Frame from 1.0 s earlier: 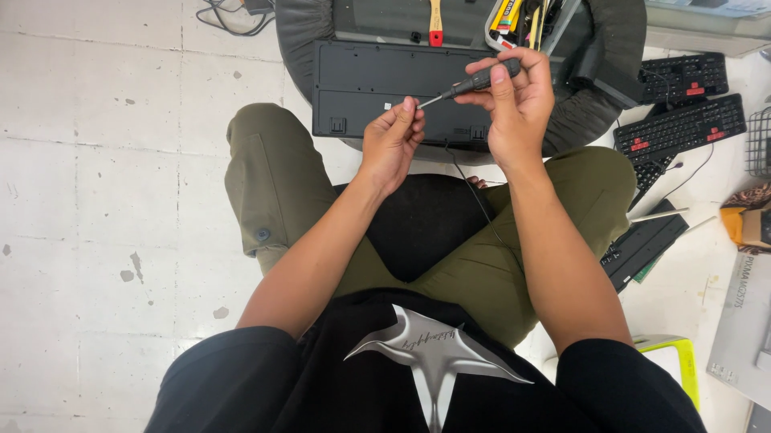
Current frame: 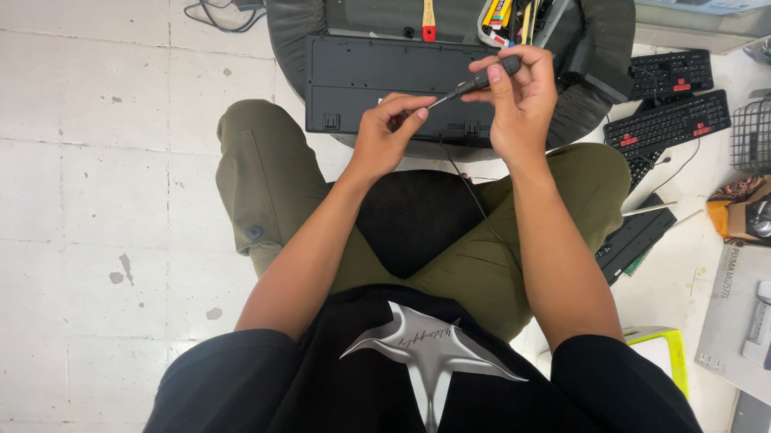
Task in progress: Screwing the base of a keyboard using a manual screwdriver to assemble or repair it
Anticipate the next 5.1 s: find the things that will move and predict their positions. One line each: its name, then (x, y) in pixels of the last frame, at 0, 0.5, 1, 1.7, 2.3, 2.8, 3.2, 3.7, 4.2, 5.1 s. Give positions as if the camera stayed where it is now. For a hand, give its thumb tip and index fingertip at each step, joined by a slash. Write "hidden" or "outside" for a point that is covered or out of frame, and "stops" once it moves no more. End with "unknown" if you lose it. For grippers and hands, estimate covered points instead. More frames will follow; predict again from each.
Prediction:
black-handled screwdriver: (479, 79) (481, 99) (471, 107) (462, 113) (465, 124) (463, 132) (467, 129) (470, 123) (461, 122) (463, 121)
left hand: (425, 111)/(434, 101) (437, 128)/(447, 88) (425, 136)/(447, 96) (434, 148)/(443, 102) (427, 138)/(432, 133) (438, 132)/(430, 144) (436, 138)/(432, 139) (426, 131)/(433, 142) (429, 128)/(408, 138) (429, 130)/(409, 139)
right hand: (493, 67)/(503, 57) (482, 87)/(494, 75) (465, 102)/(476, 88) (450, 116)/(464, 103) (451, 127)/(466, 116) (471, 126)/(460, 99) (465, 122)/(462, 111) (457, 120)/(472, 111) (447, 119)/(469, 115) (449, 118)/(469, 117)

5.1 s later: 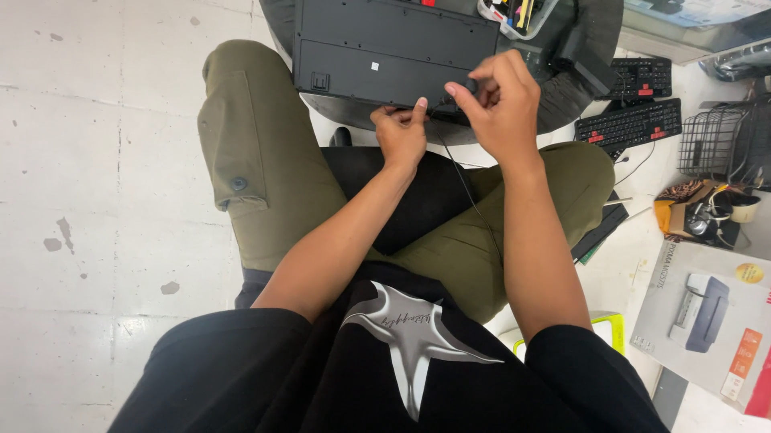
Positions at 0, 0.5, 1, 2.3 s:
right hand: (451, 84)/(472, 85) (453, 85)/(462, 80) (445, 87)/(453, 77) (445, 94)/(460, 83)

